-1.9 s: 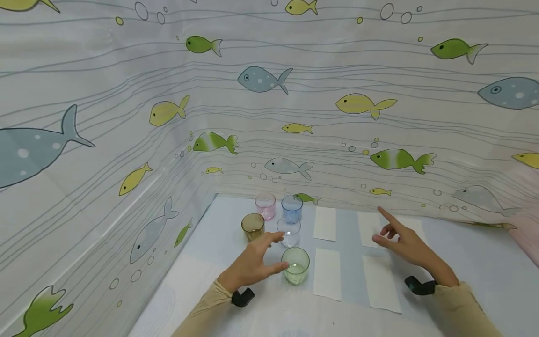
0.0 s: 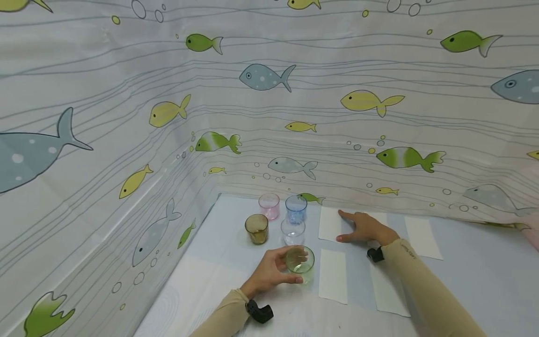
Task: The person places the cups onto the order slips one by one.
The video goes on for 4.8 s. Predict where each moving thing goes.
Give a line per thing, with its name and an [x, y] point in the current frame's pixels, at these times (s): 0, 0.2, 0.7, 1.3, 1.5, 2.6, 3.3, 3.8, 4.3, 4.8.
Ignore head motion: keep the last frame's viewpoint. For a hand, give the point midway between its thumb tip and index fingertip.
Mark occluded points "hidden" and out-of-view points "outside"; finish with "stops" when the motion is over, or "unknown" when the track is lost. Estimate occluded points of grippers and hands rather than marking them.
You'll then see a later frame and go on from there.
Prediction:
green glass cup: [300, 264] [300, 258] [301, 229] [316, 190] [321, 186] [332, 202] [332, 211] stops
left hand: [299, 267] [300, 260] [300, 232] [314, 191] [319, 185] [332, 200] [330, 210] [328, 213] [329, 214] [333, 206]

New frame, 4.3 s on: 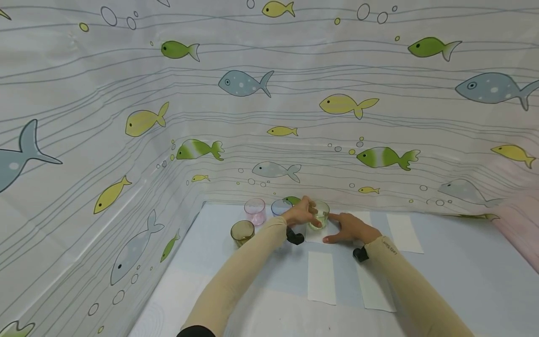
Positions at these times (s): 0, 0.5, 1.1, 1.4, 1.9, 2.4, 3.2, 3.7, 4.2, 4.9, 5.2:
left hand: [315, 216] [318, 208] [310, 186] [292, 192] [280, 223] [278, 233] stops
right hand: [321, 230] [322, 229] [322, 230] [321, 230] [322, 230] [323, 230] [322, 230] [322, 229] [355, 225] [366, 232] [365, 232]

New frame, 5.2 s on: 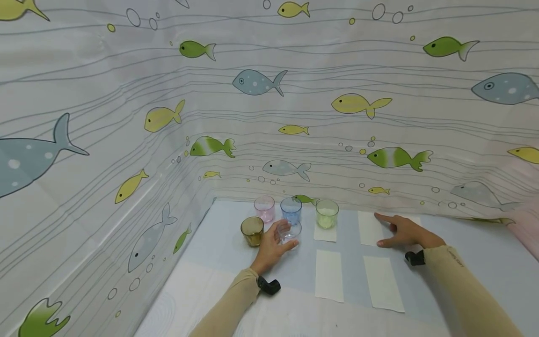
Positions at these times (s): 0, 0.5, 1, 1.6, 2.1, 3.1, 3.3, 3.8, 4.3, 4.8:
clear glass cup: [290, 232] [290, 232] [290, 232] [292, 231] [299, 219] [358, 200] [366, 203] [375, 211] [375, 219] [373, 222]
left hand: [288, 233] [288, 232] [288, 232] [291, 230] [299, 219] [356, 201] [364, 204] [374, 210] [375, 216] [372, 217]

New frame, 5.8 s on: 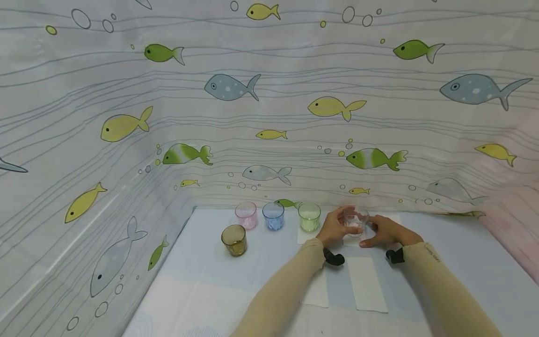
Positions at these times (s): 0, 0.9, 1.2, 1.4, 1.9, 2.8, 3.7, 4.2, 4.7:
left hand: [354, 218] [349, 218] [342, 214] [339, 215] [299, 222] [230, 225] [232, 239] [232, 240] [227, 235]
right hand: [358, 235] [357, 232] [358, 232] [357, 232] [359, 233] [379, 228] [397, 232] stops

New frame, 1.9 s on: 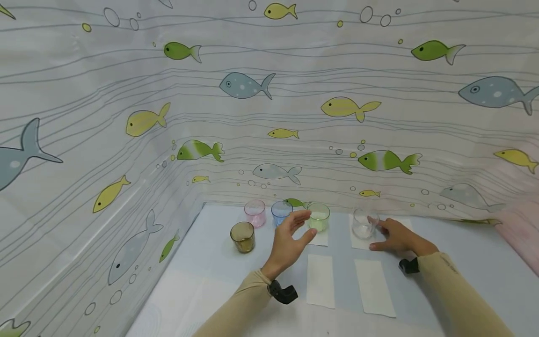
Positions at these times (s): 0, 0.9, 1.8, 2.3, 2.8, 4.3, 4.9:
brown glass cup: [243, 237] [243, 237] [243, 237] [243, 238] [239, 234] [278, 197] [308, 195]
left hand: [308, 221] [239, 221] [240, 235] [240, 236] [236, 231] [278, 197] [308, 196]
right hand: [368, 236] [389, 232] [407, 237] stops

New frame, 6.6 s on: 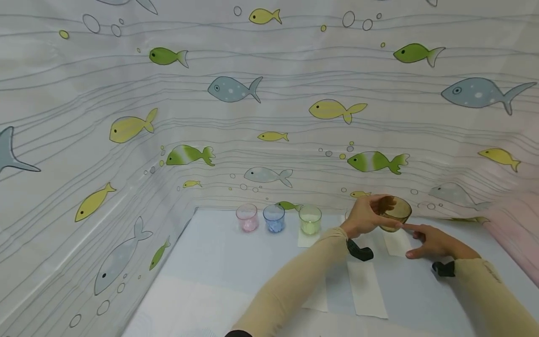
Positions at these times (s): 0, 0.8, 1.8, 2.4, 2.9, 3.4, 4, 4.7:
brown glass cup: [393, 213] [405, 227] [399, 227] stops
left hand: [395, 213] [408, 226] [399, 225] [399, 217] [408, 213] [350, 211] [267, 198] [234, 204]
right hand: [403, 241] [402, 244] [404, 246] [402, 246] [404, 246] [406, 242] [409, 238] [423, 254]

